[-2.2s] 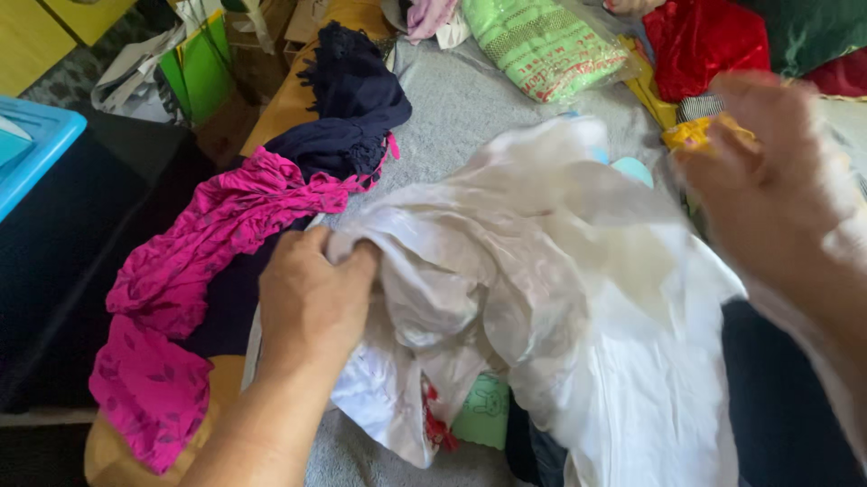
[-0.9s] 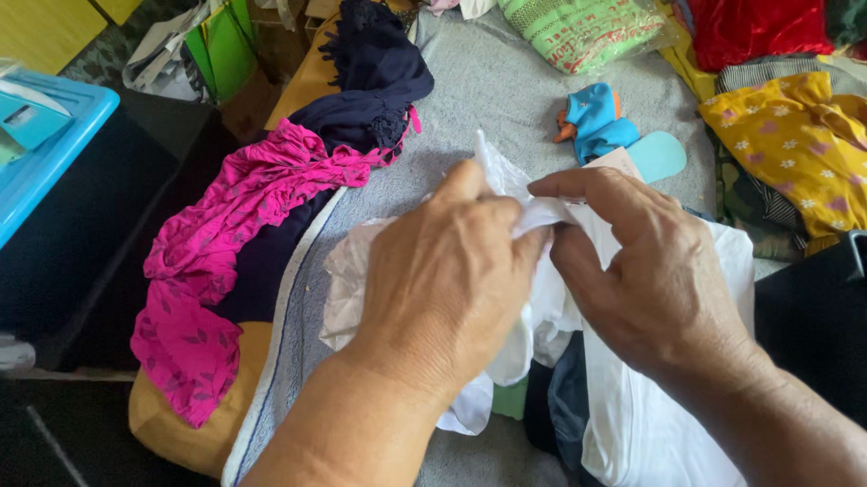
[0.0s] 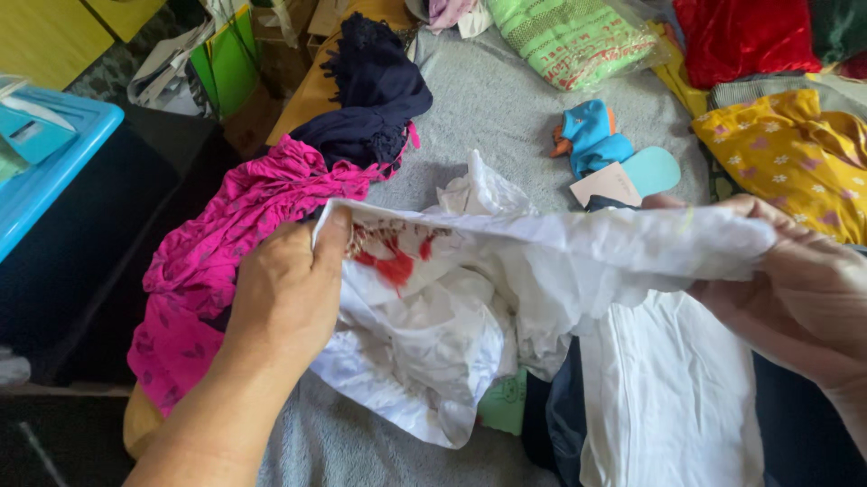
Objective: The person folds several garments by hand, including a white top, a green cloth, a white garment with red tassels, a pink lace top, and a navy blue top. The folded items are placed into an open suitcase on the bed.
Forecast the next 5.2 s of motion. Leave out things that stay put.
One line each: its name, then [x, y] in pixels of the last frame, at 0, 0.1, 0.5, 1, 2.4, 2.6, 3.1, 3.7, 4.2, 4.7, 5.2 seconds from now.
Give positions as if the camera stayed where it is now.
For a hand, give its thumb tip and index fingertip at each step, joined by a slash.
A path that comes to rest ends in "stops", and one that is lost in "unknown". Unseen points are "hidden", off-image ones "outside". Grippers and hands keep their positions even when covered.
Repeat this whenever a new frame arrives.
white satin garment with red tassels: [481, 291] [483, 293] [455, 317] [461, 290] [454, 312] [474, 299] [485, 302] [497, 295] [492, 290] [521, 286] [554, 285]
left hand: [342, 221]/[330, 253] [348, 242]/[335, 262] [312, 323]/[340, 335] [475, 303]/[503, 269] [362, 209]/[371, 171] [496, 274]/[513, 269] [530, 274]/[522, 284] [567, 259]/[586, 229] [576, 276]/[606, 256] [384, 262]/[397, 242] [386, 211]/[379, 213]
right hand: [741, 231]/[703, 216] [756, 217]/[704, 202] [622, 313]/[607, 318] [569, 291]/[538, 284] [573, 323]/[546, 326] [593, 307]/[558, 308] [643, 295]/[609, 285] [675, 299]/[635, 284] [658, 290]/[620, 275] [813, 190]/[776, 186] [866, 173]/[832, 164]

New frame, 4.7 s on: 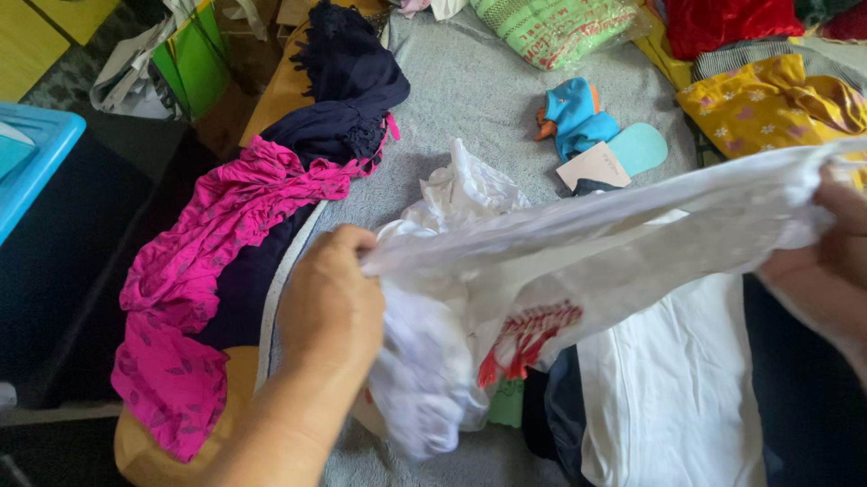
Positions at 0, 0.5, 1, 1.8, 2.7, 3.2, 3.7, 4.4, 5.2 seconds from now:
white satin garment with red tassels: [501, 277] [534, 273] [581, 258] [575, 268] [520, 260] [532, 259] [529, 257] [526, 253] [588, 268]
left hand: [358, 267]/[370, 244] [354, 214]/[347, 216] [571, 340]/[563, 337] [443, 356]/[448, 341] [746, 189]/[706, 190] [774, 113]/[753, 135] [671, 152]/[679, 101] [739, 174]/[732, 178] [561, 258]/[547, 229]
right hand: [787, 151]/[750, 150] [839, 130]/[804, 123] outside outside [826, 154]/[778, 175] outside/[831, 139] [865, 137]/[803, 134] [827, 173]/[822, 116] outside

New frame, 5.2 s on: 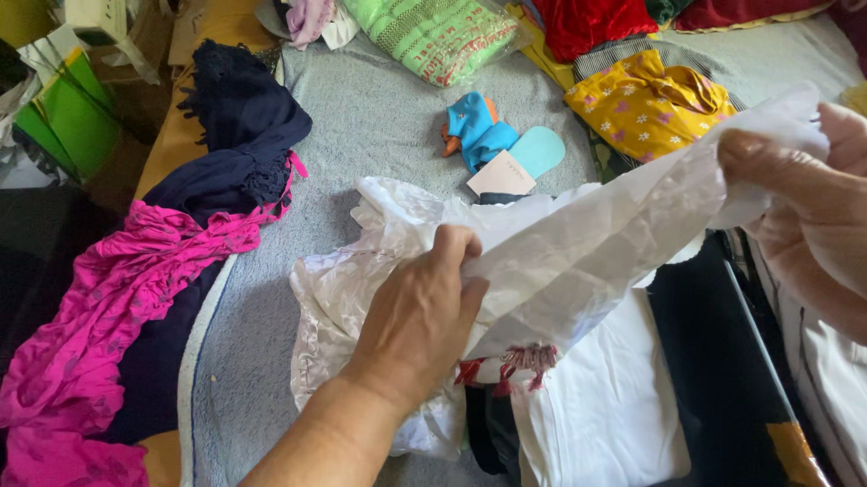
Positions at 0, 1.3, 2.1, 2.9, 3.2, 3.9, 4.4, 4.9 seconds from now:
white satin garment with red tassels: [508, 284] [452, 319] [526, 279] [524, 275] [523, 274] [526, 276] [444, 307] [452, 278]
left hand: [482, 279]/[464, 252] [545, 268]/[531, 279] [325, 344]/[314, 325] [298, 336]/[281, 338] [447, 363]/[428, 349] [355, 273]/[357, 271] [297, 317]/[289, 333] [291, 247]/[299, 264]
right hand: [727, 144]/[727, 130] [569, 287]/[563, 292] [719, 143]/[699, 150] [718, 135]/[691, 150] [716, 132]/[678, 150] [746, 147]/[714, 174] [537, 260]/[536, 274] [578, 175]/[582, 175]

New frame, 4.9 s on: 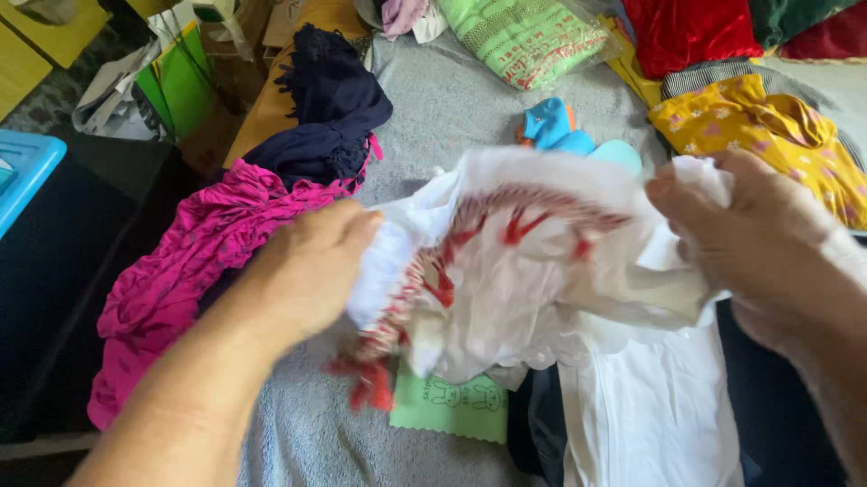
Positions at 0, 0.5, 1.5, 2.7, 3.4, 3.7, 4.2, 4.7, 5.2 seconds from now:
white satin garment with red tassels: [515, 264] [475, 284] [479, 257] [486, 253] [481, 270] [512, 304] [497, 330] [504, 319] [519, 321]
left hand: [368, 210]/[369, 229] [433, 185]/[455, 179] [521, 280]/[507, 250] [536, 202]/[524, 209] [509, 274]/[503, 277] [416, 298]/[422, 325] [409, 294]/[380, 283] [401, 327]/[384, 322] [327, 304]/[326, 289]
right hand: [664, 178]/[666, 180] [528, 267]/[518, 280] [554, 193]/[556, 206] [620, 165]/[596, 167] [618, 266]/[591, 284] [697, 298]/[665, 309] [693, 379]/[689, 375] [740, 364]/[738, 390] [750, 329]/[733, 341]

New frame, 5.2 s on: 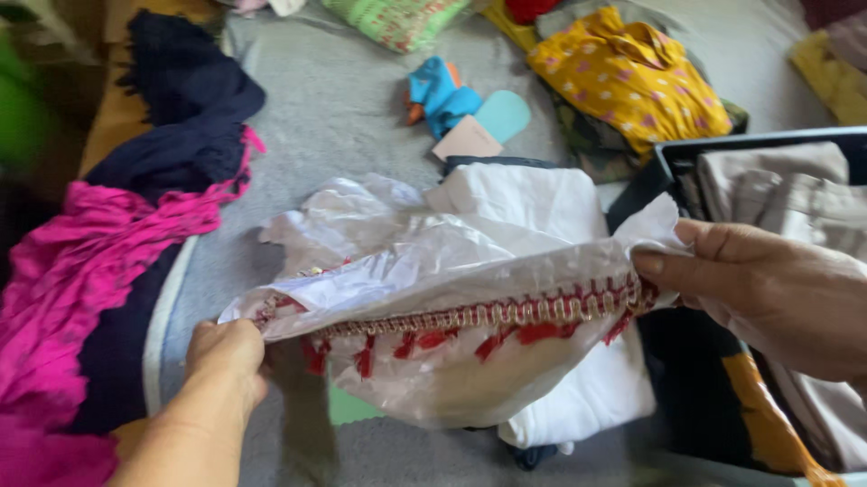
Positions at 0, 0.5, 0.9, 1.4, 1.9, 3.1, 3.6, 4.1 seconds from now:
white satin garment with red tassels: [454, 298] [361, 266] [231, 235] [267, 264] [321, 270] [331, 303] [332, 300] [349, 269]
left hand: [252, 328]/[248, 311] outside outside outside [4, 306]/[38, 298] [287, 134]/[277, 158] [330, 201]/[328, 150] [301, 196]/[249, 165]
right hand: [649, 259]/[639, 272] [551, 100]/[531, 103] [459, 56]/[444, 80] [480, 44]/[464, 65] [520, 54]/[484, 66] [348, 120]/[350, 169] [383, 130]/[368, 135] [391, 88]/[333, 133]

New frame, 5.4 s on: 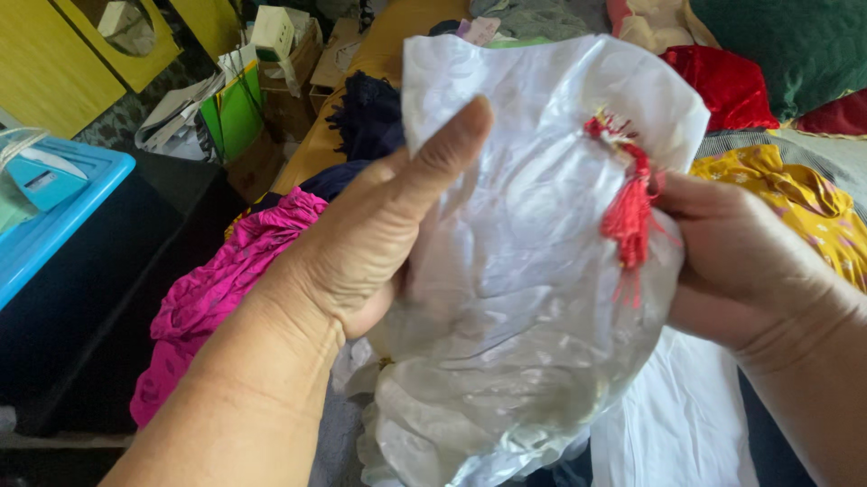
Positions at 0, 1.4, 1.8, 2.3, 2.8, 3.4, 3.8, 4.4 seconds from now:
white satin garment with red tassels: [522, 264] [490, 273] [502, 315] [508, 322] [507, 327] [490, 170] [456, 318] [438, 391]
left hand: [453, 135]/[482, 131] [449, 148]/[493, 155] [388, 156]/[488, 204] [431, 248]/[439, 201] [435, 269]/[427, 239] [400, 158]/[410, 115] [403, 346]/[411, 320] outside/[405, 480]
right hand: [637, 167]/[570, 177] [550, 309]/[503, 276] [580, 227]/[527, 233] [592, 214]/[542, 228] [572, 215]/[537, 216] [600, 127]/[565, 142] [538, 324]/[516, 342] [524, 443]/[522, 458]

